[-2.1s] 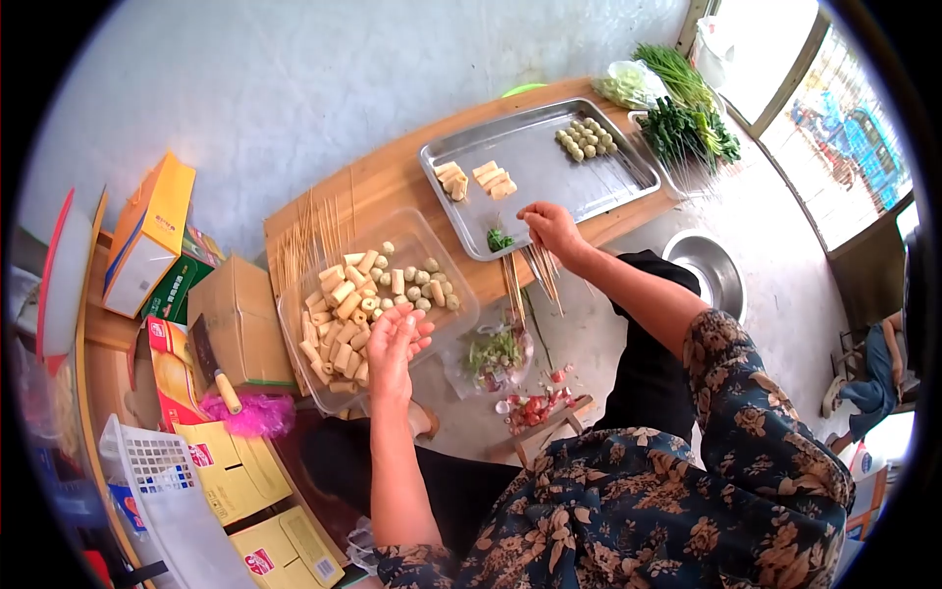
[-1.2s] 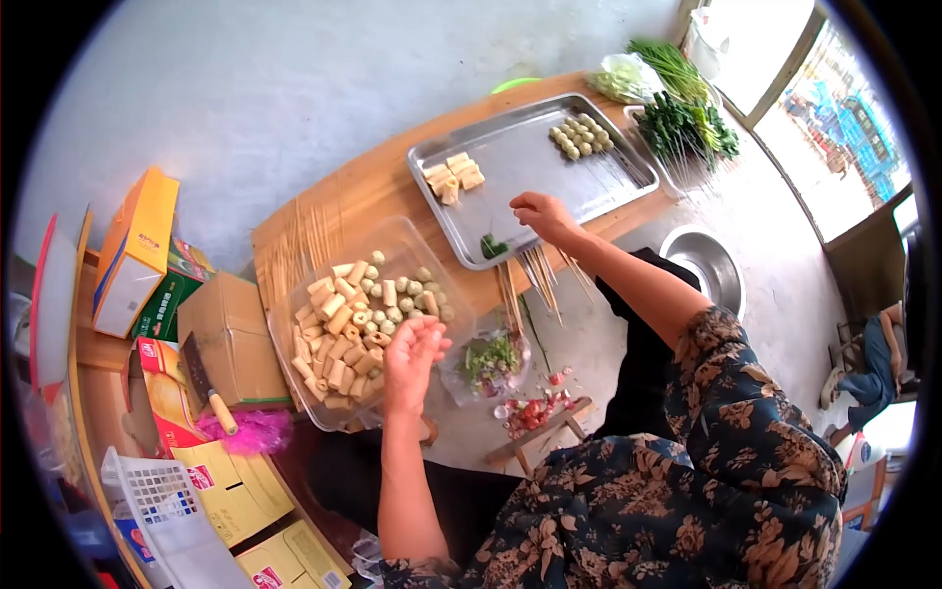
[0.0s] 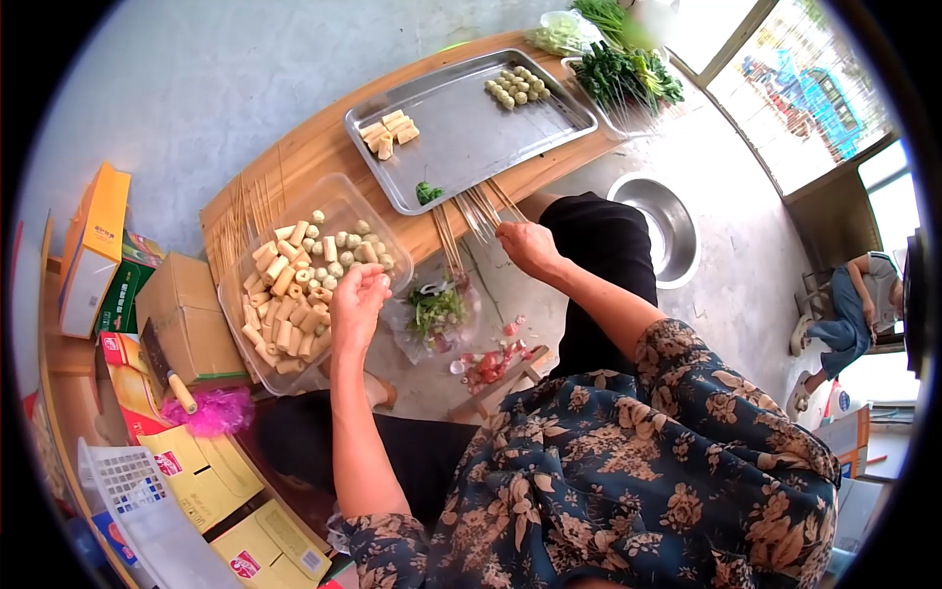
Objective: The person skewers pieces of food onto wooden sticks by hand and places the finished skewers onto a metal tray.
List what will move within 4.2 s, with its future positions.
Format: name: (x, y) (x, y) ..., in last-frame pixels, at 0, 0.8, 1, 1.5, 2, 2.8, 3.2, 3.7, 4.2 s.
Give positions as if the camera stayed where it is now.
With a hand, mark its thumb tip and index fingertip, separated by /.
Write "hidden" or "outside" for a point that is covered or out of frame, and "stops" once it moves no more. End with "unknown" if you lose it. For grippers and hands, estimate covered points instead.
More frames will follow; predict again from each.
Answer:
thin wooden skewer stick: (483, 209) (485, 229) (484, 252) (468, 327) (447, 349) (455, 326) (430, 331) stops
left hand: (384, 277)/(383, 269) (395, 279)/(392, 270) (397, 278)/(395, 268) (405, 271)/(404, 262) (416, 278)/(420, 277) (314, 312)/(308, 310) (317, 280)/(324, 271) (320, 277)/(328, 271) (327, 277)/(330, 273)
right hand: (502, 238)/(503, 238) (505, 262)/(508, 265) (502, 277)/(506, 285) (496, 369)/(495, 379) (464, 382)/(464, 388) (476, 344)/(469, 348) (472, 341)/(467, 350) stops

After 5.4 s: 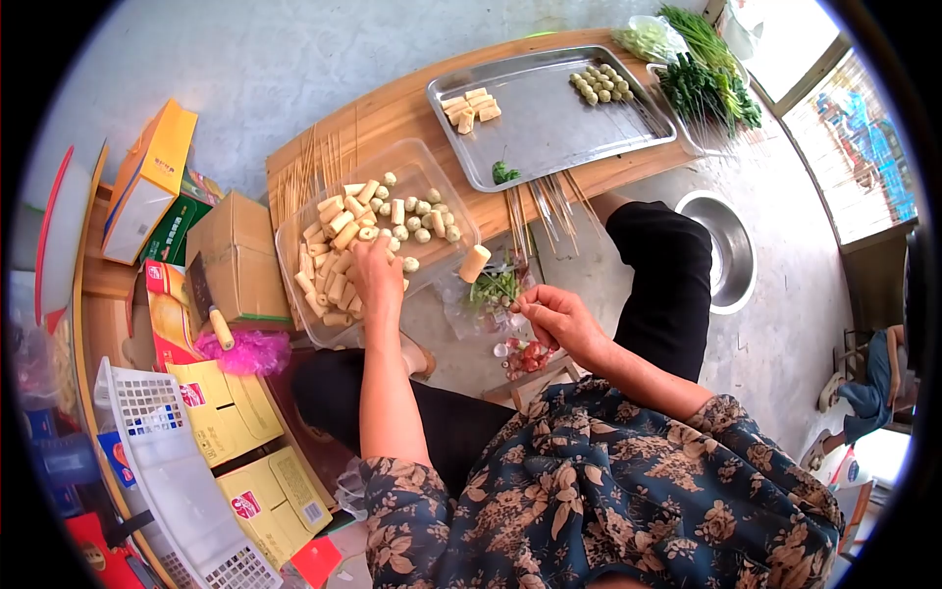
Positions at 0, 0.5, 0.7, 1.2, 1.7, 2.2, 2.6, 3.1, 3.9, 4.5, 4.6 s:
beige tube-shaped food roll: (474, 264) (460, 272) (457, 270) (460, 270) (464, 269) (457, 265) (453, 251) (461, 261) (466, 254) (493, 259) (494, 260)
beige tube-shaped food roll: hidden (407, 229) (414, 228) (412, 228) (415, 227) (421, 229) (428, 227) (437, 234) (450, 239) (478, 246) (480, 247)
left hand: (395, 257)/(384, 239) (393, 234)/(397, 227) (397, 232)/(399, 228) (396, 232)/(396, 228) (408, 234)/(400, 225) (414, 237)/(403, 223) (422, 237)/(408, 213) (424, 250)/(409, 218) (390, 243)/(388, 234) (385, 277)/(387, 274) (386, 275)/(383, 274)

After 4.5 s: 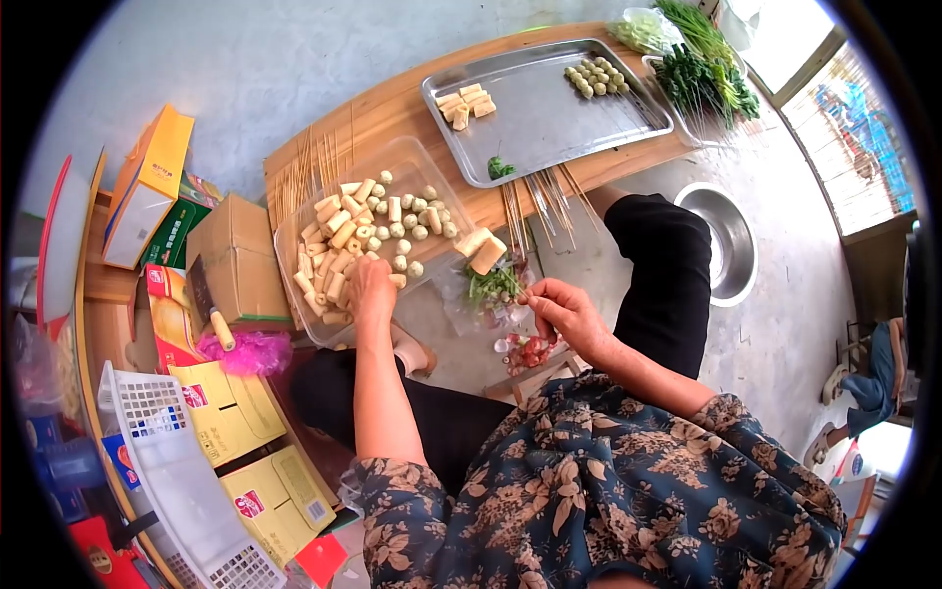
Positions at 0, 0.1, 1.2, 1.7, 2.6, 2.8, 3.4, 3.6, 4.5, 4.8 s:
thin wooden skewer stick: (512, 284) (514, 285) (487, 305) (486, 306) (489, 290) (494, 292) (491, 301) (482, 307) (479, 305) (477, 300)
beige tube-shaped food roll: (487, 255) (489, 256) (453, 279) (452, 281) (460, 262) (466, 266) (459, 271) (447, 280) stops
beige tube-shaped food roll: (473, 241) (474, 243) (435, 268) (434, 269) (445, 251) (451, 255) (442, 260) (428, 269) (427, 266) (426, 262)
beige tube-shaped food roll: (396, 280) (393, 273) (395, 234) (396, 235) (436, 240) (441, 243) (431, 250) (417, 257) (416, 255) (416, 250)
left hand: (383, 275)/(385, 272) (383, 272)/(380, 272) (381, 233)/(392, 234) (382, 234)/(391, 234) (377, 262)/(373, 261) (387, 282)/(380, 279) (370, 245)/(372, 242) (371, 238)/(370, 236) (381, 237)/(385, 230) (393, 238)/(393, 229)
right hand: (533, 299)/(526, 305) (535, 299)/(527, 306) (510, 319)/(501, 324) (509, 321)/(500, 326) (510, 302)/(502, 309) (516, 304)/(509, 312) (515, 313)/(506, 319) (506, 321)/(497, 326) (503, 320)/(495, 326) (500, 316)/(491, 323)

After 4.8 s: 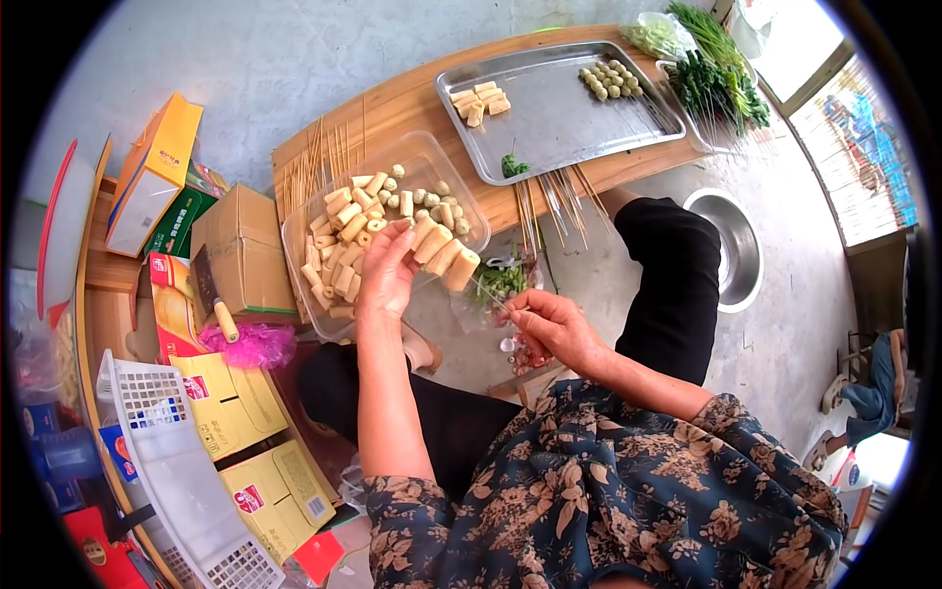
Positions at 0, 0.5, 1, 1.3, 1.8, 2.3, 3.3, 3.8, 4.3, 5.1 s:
thin wooden skewer stick: (493, 297) (492, 291) (510, 210) (522, 145) (508, 120) (512, 124) hidden hidden hidden hidden
beige tube-shaped food roll: (461, 269) (459, 263) (483, 182) (507, 120) (497, 103) stops
beige tube-shaped food roll: (445, 256) (443, 253) (471, 171) (500, 111) (490, 94) stops
beige tube-shaped food roll: (431, 244) (433, 242) (461, 159) (491, 100) hidden hidden hidden hidden hidden hidden
beige tube-shaped food roll: (419, 233) (423, 232) (453, 151) (487, 93) hidden hidden hidden hidden hidden hidden
left hand: (408, 232)/(407, 223) (410, 231)/(409, 223) (398, 225)/(403, 219) (406, 224)/(411, 217) (434, 219)/(437, 213) (454, 220)/(455, 214) (480, 231)/(476, 219) (482, 233)/(478, 219) (474, 235)/(474, 224) (477, 238)/(475, 227)
right hand: (516, 314)/(506, 321) (513, 309)/(504, 315) (529, 222)/(520, 231) (533, 148)/(524, 157) (505, 109)/(500, 115) (521, 127)/(517, 122) (480, 117)/(476, 111) (498, 122)/(489, 112) (575, 256)/(572, 261) (571, 240)/(572, 247)

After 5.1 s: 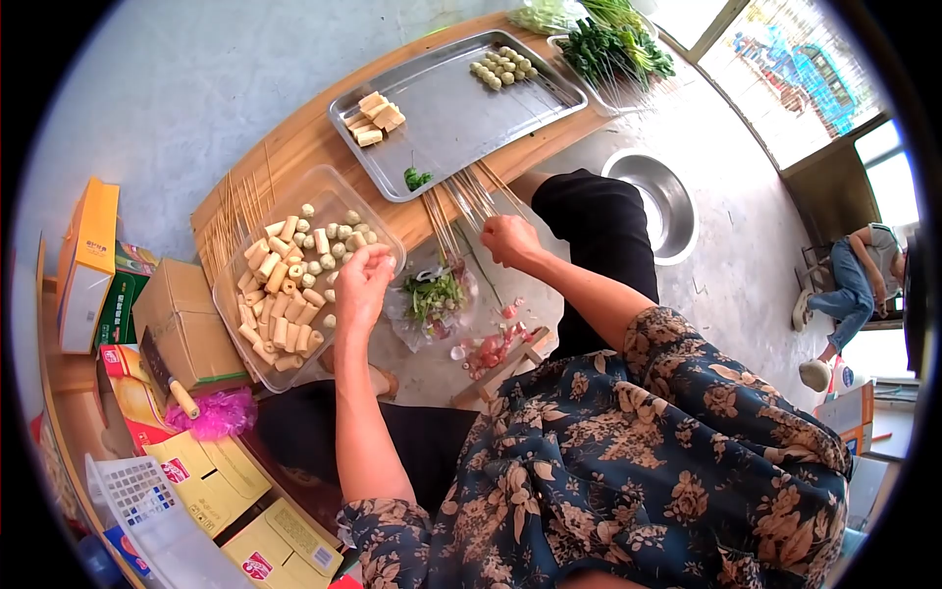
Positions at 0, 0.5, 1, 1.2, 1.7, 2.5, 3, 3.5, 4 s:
thin wooden skewer stick: (471, 203) (486, 267) (469, 327) (455, 319) (456, 297) (453, 295) (441, 297) (438, 295) (435, 292)
left hand: (391, 260)/(387, 250) (402, 256)/(400, 248) (398, 249)/(408, 249) (412, 255)/(424, 258) (371, 260)/(359, 243) (354, 240)/(350, 234) (347, 243)/(348, 234) (350, 243)/(348, 236) (357, 246)/(353, 234)
right hand: (488, 237)/(491, 244) (507, 279)/(504, 288) (503, 375)/(501, 381) (482, 348)/(470, 354) (482, 319)/(471, 332) (480, 312)/(469, 326) (476, 312)/(463, 324) unknown

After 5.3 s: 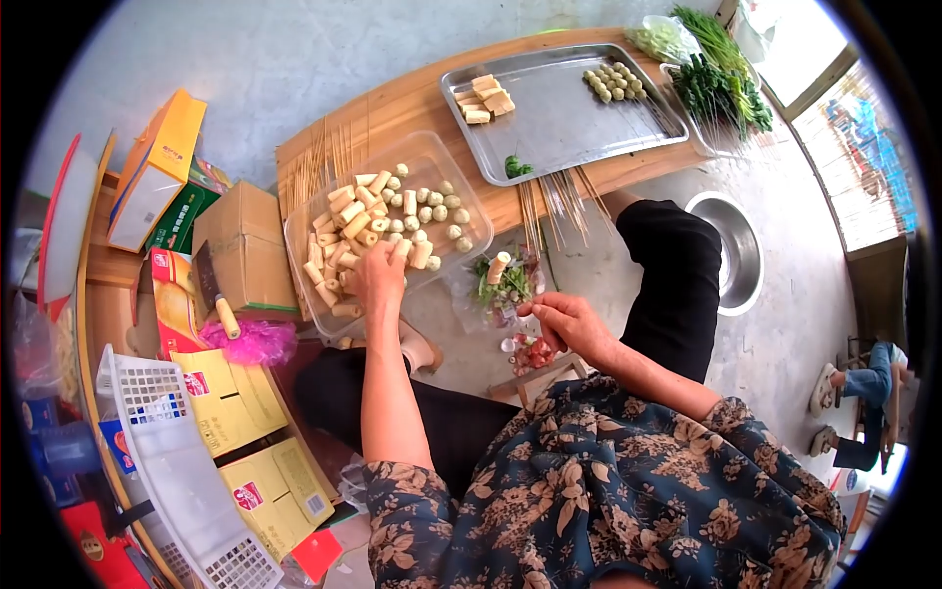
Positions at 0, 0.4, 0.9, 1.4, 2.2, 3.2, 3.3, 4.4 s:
thin wooden skewer stick: (524, 296) (507, 294) (508, 299) (507, 299) (503, 283) (537, 278) (529, 287) (520, 287)
beige tube-shaped food roll: (497, 268) (472, 263) (474, 269) (474, 269) (472, 253) (511, 246) (502, 256) (489, 255)
beige tube-shaped food roll: (400, 252) (413, 223) (412, 224) (413, 223) (453, 233) (500, 235) (489, 245) (477, 245)
left hand: (401, 252)/(393, 253) (404, 230)/(408, 223) (399, 226)/(406, 225) (402, 226)/(407, 225) (440, 234)/(452, 226) (448, 224)/(449, 221) (434, 213)/(432, 212) (432, 214)/(432, 204)
right hand: (539, 309)/(525, 318) (523, 311)/(506, 317) (526, 316)/(511, 324) (526, 315)/(511, 323) (518, 297)/(502, 308) (553, 290)/(534, 300) (548, 303)/(530, 312) (537, 302)/(520, 310)

